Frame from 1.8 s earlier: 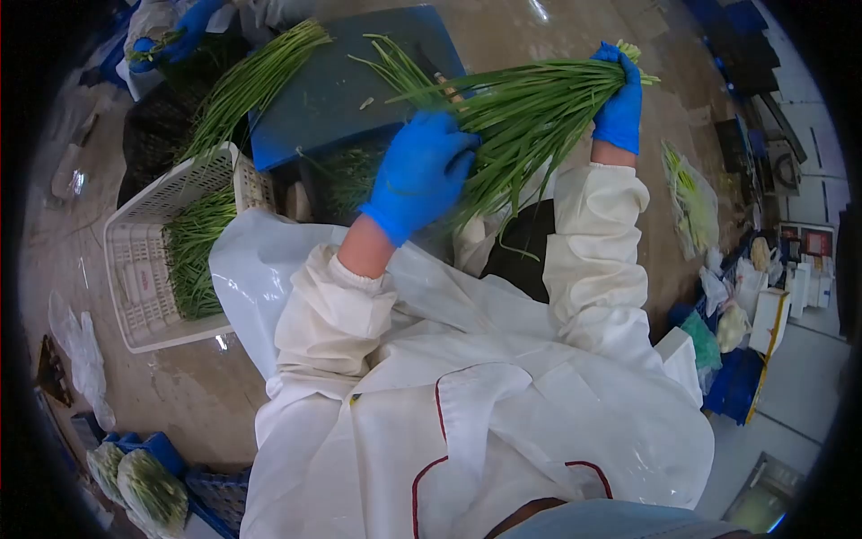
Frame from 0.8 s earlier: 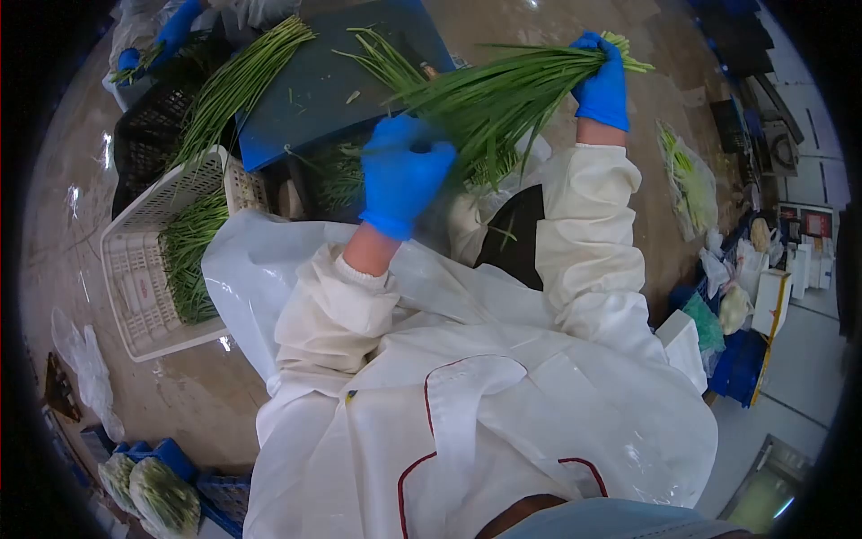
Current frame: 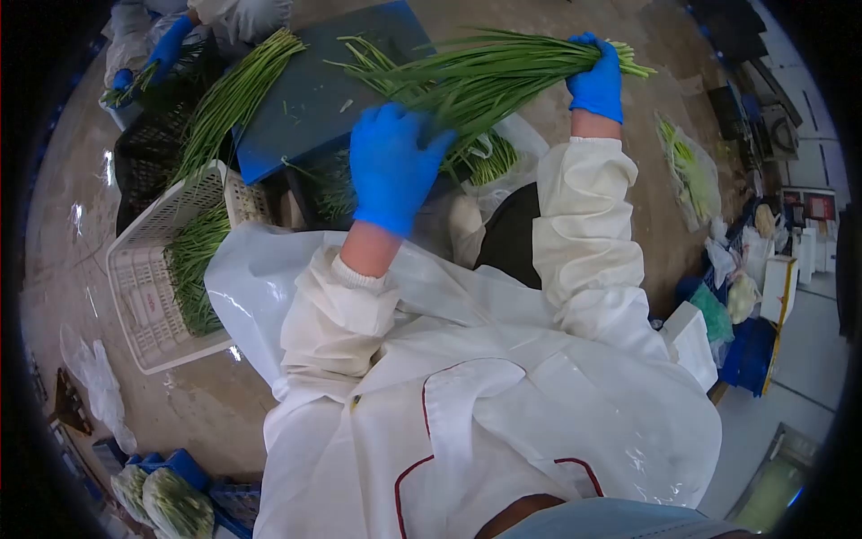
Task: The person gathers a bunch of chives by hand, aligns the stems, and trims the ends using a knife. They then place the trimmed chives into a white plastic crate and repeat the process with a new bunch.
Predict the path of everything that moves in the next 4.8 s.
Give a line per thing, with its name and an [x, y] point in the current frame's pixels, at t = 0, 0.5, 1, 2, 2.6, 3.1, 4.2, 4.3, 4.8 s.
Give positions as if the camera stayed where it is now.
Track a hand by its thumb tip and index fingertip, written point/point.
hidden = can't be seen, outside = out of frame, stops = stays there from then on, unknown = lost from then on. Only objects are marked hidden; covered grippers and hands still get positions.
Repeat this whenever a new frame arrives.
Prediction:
bunch of green chives: [509, 75] [505, 75] [499, 75] [506, 68] [505, 67] [505, 70] [516, 96] stops
left hand: [439, 131]/[425, 123] [449, 131]/[439, 125] [374, 109]/[372, 103] [454, 89]/[447, 80] [334, 116]/[326, 110] [378, 81]/[364, 69] [393, 84]/[396, 68] [422, 93]/[419, 78] [319, 93]/[332, 88]
right hand: [595, 40]/[589, 36] [588, 37]/[581, 32] [596, 47]/[589, 44] [568, 35]/[564, 33] [598, 52]/[589, 49] [600, 41]/[594, 39] [604, 39]/[600, 37] [601, 36]/[600, 39] [608, 43]/[608, 47]

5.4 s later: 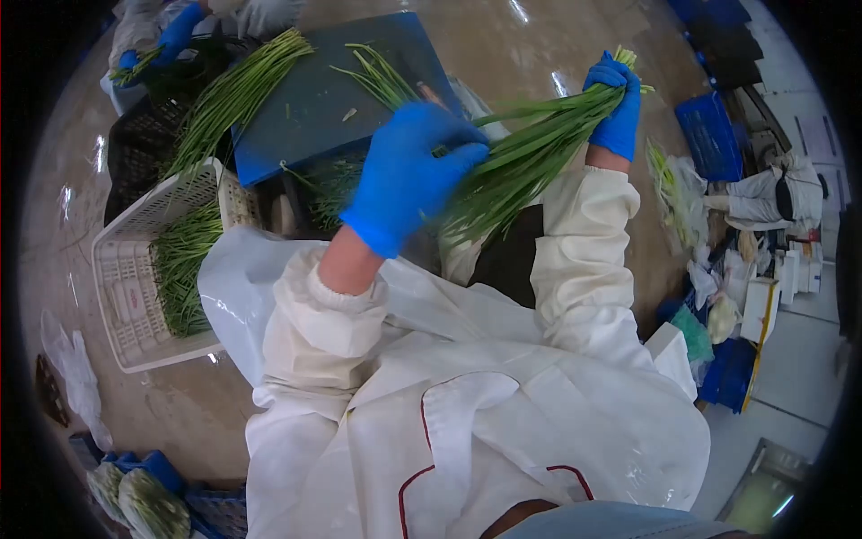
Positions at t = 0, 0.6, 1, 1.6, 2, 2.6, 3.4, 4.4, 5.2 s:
bunch of green chives: [544, 139] [543, 140] [548, 138] [542, 146] [547, 140] [528, 137] [529, 130] [517, 115] [524, 111]
left hand: [467, 144]/[465, 129] [440, 160]/[434, 125] [470, 194]/[465, 182] [365, 159]/[364, 135] [459, 187]/[455, 168] [390, 159]/[393, 158] [458, 192]/[461, 186] [352, 158]/[355, 148] [342, 154]/[349, 145]
right hand: [625, 69]/[622, 67] [632, 74]/[624, 63] [626, 70]/[619, 64] [629, 78]/[627, 79] [620, 70]/[619, 72] [614, 73]/[613, 78] [609, 72]/[605, 73] [611, 75]/[606, 77] [603, 81]/[597, 76]

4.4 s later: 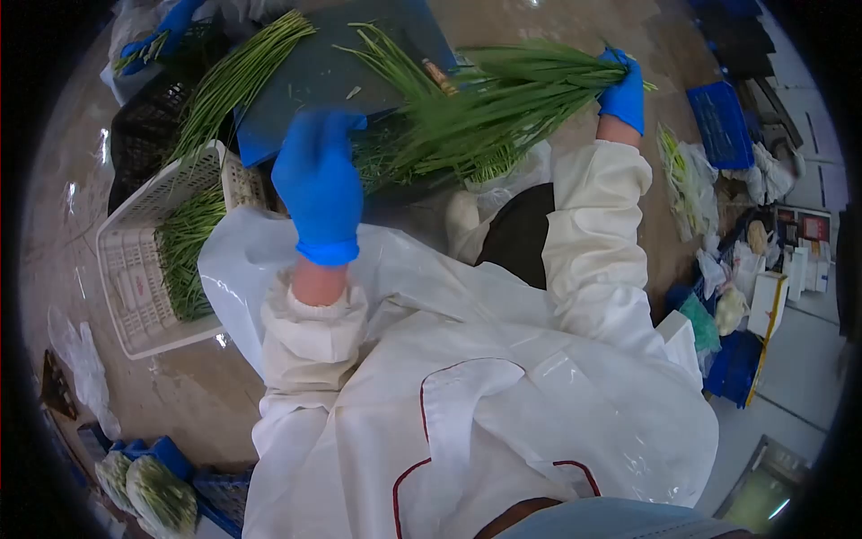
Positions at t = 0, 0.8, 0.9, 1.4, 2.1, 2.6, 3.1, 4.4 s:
bunch of green chives: [525, 92] [533, 88] [535, 89] [533, 97] [527, 71] [518, 73] [509, 77] [508, 65]
left hand: [352, 132]/[355, 121] [342, 128]/[349, 118] [336, 127]/[339, 112] [407, 130]/[414, 109] [367, 110]/[367, 86] [473, 124]/[458, 119] [369, 89]/[373, 89] [490, 102]/[470, 104]
right hand: [622, 54]/[617, 56] [614, 60]/[608, 54] [616, 59]/[611, 51] [620, 54]/[606, 49] [585, 60]/[589, 63] [574, 56]/[582, 51] [572, 61]/[583, 59] [564, 28]/[562, 31]

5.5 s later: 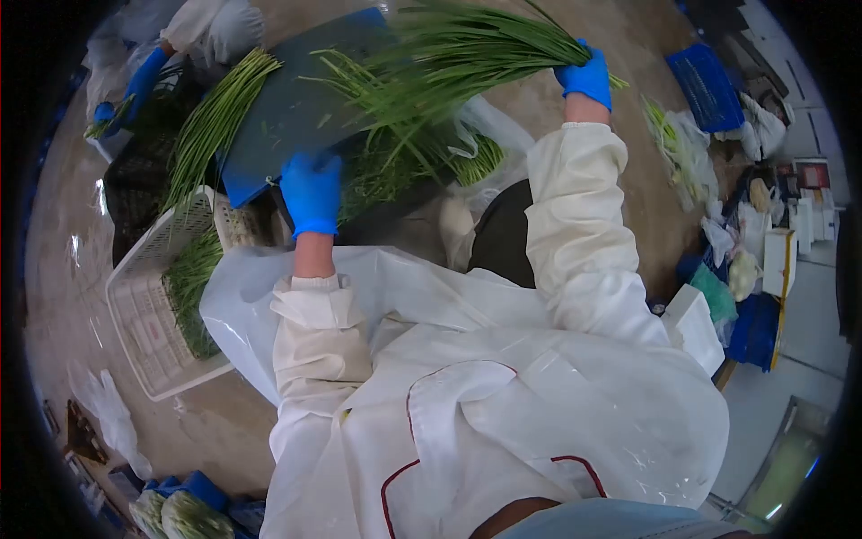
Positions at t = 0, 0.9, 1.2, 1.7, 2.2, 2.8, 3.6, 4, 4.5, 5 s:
bunch of green chives: [493, 49] [485, 60] [508, 38] [504, 41] [498, 53] [521, 56] [525, 106] [528, 113] [521, 121] [514, 123]
left hand: [334, 160]/[326, 154] [416, 128]/[422, 124] [314, 153]/[307, 140] [369, 152]/[356, 145] [465, 135]/[449, 131] [298, 165]/[281, 142] [338, 147]/[368, 135] [387, 169]/[383, 139] [357, 170]/[356, 165] [363, 188]/[352, 182]
right hand: [567, 46]/[562, 47] [550, 45]/[547, 47] [559, 50]/[563, 52] [565, 49]/[557, 46] [572, 32]/[569, 35] [582, 44]/[571, 40] [574, 37]/[566, 33] [574, 29]/[564, 26] [575, 24]/[560, 15] [549, 20]/[531, 13]

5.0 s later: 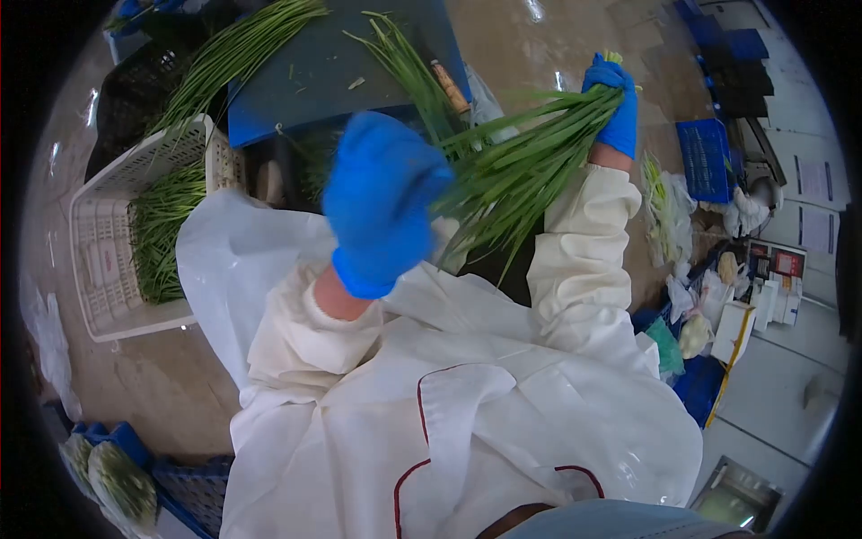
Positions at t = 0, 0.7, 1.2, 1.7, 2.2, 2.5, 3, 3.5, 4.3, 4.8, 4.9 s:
bunch of green chives: [552, 148] [563, 151] [560, 154] [575, 167] [570, 168] [559, 134] [547, 121] [538, 119] [540, 111] [533, 115] [526, 109]
left hand: [439, 168]/[440, 158] [462, 160]/[470, 167] [456, 178]/[456, 167] [439, 170]/[458, 142] [437, 158]/[448, 153] [373, 120]/[382, 106] [419, 134]/[420, 117] [453, 166]/[454, 155] [370, 120]/[376, 104] [434, 154]/[427, 148] [393, 130]/[392, 138]
right hand: [620, 69]/[607, 56] [621, 62]/[611, 53] [616, 62]/[601, 47] [640, 69]/[625, 49] [638, 68]/[631, 61] [627, 82]/[628, 90] [623, 81]/[610, 71] [613, 69]/[602, 61] [628, 86]/[618, 79] [617, 75]/[607, 67] [617, 78]/[606, 71]

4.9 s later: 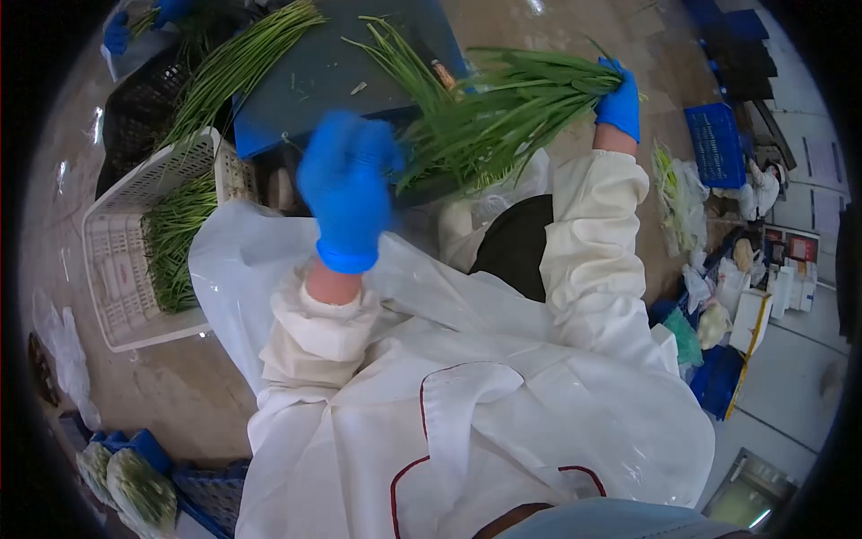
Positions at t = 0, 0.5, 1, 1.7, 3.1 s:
bunch of green chives: [528, 102] [535, 110] [532, 104] [525, 105] [549, 150]
left hand: [388, 133]/[388, 141] [434, 152]/[429, 150] [416, 164]/[415, 171] [443, 158]/[443, 150] [433, 140]/[462, 113]
right hand: [617, 65]/[605, 59] [617, 63]/[600, 54] [612, 60]/[601, 55] [605, 53]/[601, 53] [587, 43]/[571, 33]

